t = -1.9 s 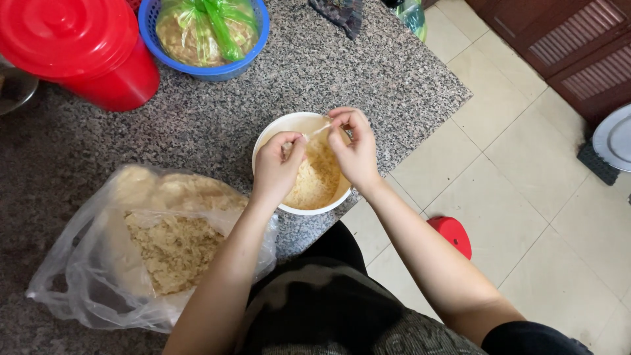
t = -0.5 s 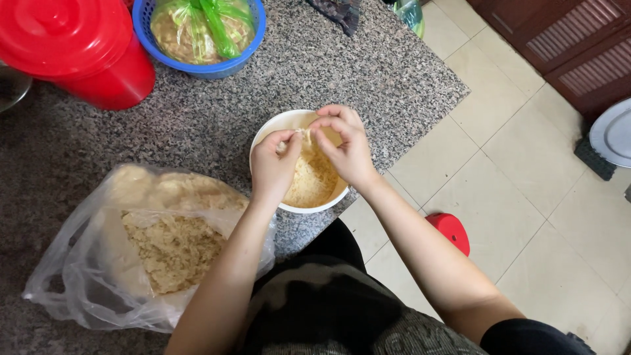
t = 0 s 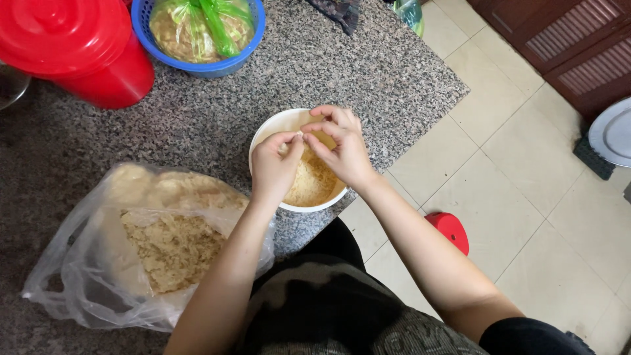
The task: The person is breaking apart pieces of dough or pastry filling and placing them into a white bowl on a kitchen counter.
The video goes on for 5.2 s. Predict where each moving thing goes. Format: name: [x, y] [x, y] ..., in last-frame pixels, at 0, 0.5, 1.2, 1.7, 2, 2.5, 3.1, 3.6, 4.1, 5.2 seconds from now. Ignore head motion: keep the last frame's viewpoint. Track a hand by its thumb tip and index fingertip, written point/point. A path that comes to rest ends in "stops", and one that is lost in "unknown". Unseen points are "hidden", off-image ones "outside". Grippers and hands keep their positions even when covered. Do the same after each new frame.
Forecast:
right hand: [308, 140]/[307, 133] [309, 138]/[311, 134] [311, 135]/[313, 131] [315, 131]/[318, 129] [314, 132]/[317, 129] [310, 137]/[313, 133] [311, 136]/[313, 132] [313, 134]/[315, 132] [312, 133]/[315, 130] [322, 128]/[325, 125]

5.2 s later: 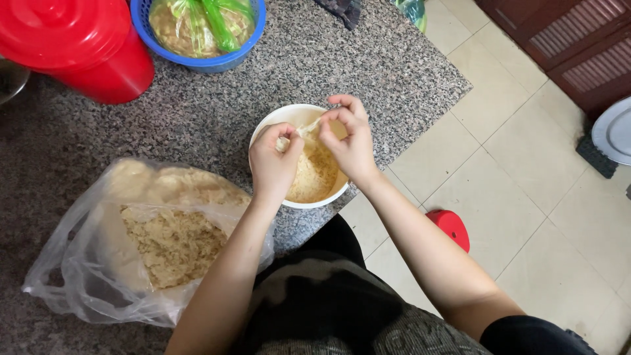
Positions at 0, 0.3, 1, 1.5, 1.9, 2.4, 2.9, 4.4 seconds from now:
left hand: [298, 137]/[295, 134] [297, 134]/[294, 130] [301, 135]/[298, 130] [296, 135]/[292, 130] [295, 135]/[293, 127] [290, 124]/[292, 125] [295, 138]/[285, 114] [299, 135]/[298, 131]
right hand: [322, 126]/[325, 122] [322, 122]/[326, 119] [307, 136]/[311, 131] [328, 117]/[331, 118] [317, 127]/[322, 131] [313, 134]/[313, 120] [310, 138]/[313, 132] [310, 139]/[312, 131]

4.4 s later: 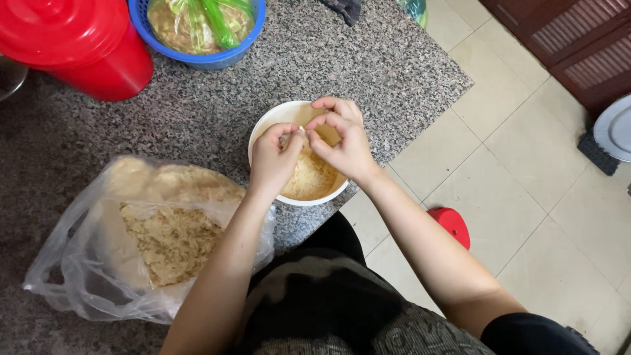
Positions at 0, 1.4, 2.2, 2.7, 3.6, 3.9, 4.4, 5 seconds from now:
left hand: [300, 133]/[299, 129] [302, 136]/[299, 127] [297, 133]/[293, 116] [298, 134]/[294, 117] [296, 134]/[292, 116] stops
right hand: [311, 136]/[313, 129] [313, 131]/[314, 128] [312, 135]/[316, 121] [311, 137]/[313, 129] [313, 136]/[314, 120] [319, 128]/[323, 124] [321, 126]/[325, 123] [322, 127]/[330, 124]

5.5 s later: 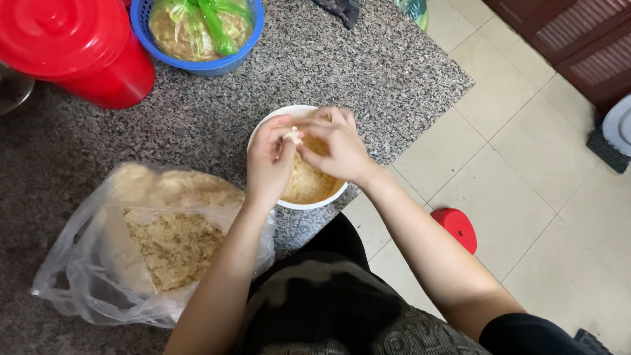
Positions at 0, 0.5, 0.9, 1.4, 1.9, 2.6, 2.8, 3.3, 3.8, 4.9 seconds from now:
pale fibrous piece of food: [293, 136] [287, 136] [293, 143] [289, 137] [291, 136] [296, 133] [293, 137] [277, 142] [290, 140] [288, 145]
left hand: [291, 141]/[289, 118] [288, 139]/[280, 120] [297, 148]/[283, 113] [286, 142]/[264, 112] [293, 139]/[278, 116] [290, 137]/[296, 134] [300, 139]/[298, 135] [289, 135]/[286, 135] [299, 138]/[294, 135] [299, 139]/[296, 138]
right hand: [302, 151]/[297, 133] [317, 143]/[308, 114] [302, 145]/[303, 131] [312, 135]/[316, 121] [305, 142]/[310, 137] [313, 134]/[317, 129] [309, 141]/[313, 135] [318, 134]/[322, 128] [308, 144]/[311, 137] [315, 135]/[319, 131]

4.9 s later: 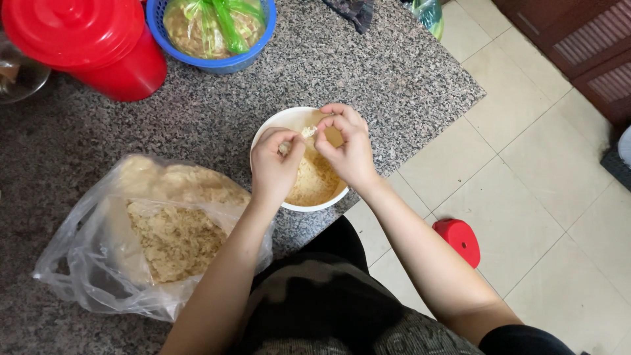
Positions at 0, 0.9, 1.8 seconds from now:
pale fibrous piece of food: [290, 144] [290, 137] [302, 138]
left hand: [301, 139]/[299, 137] [282, 135]/[287, 117] [299, 138]/[295, 118]
right hand: [318, 135]/[321, 131] [308, 145]/[311, 135] [313, 140]/[317, 134]

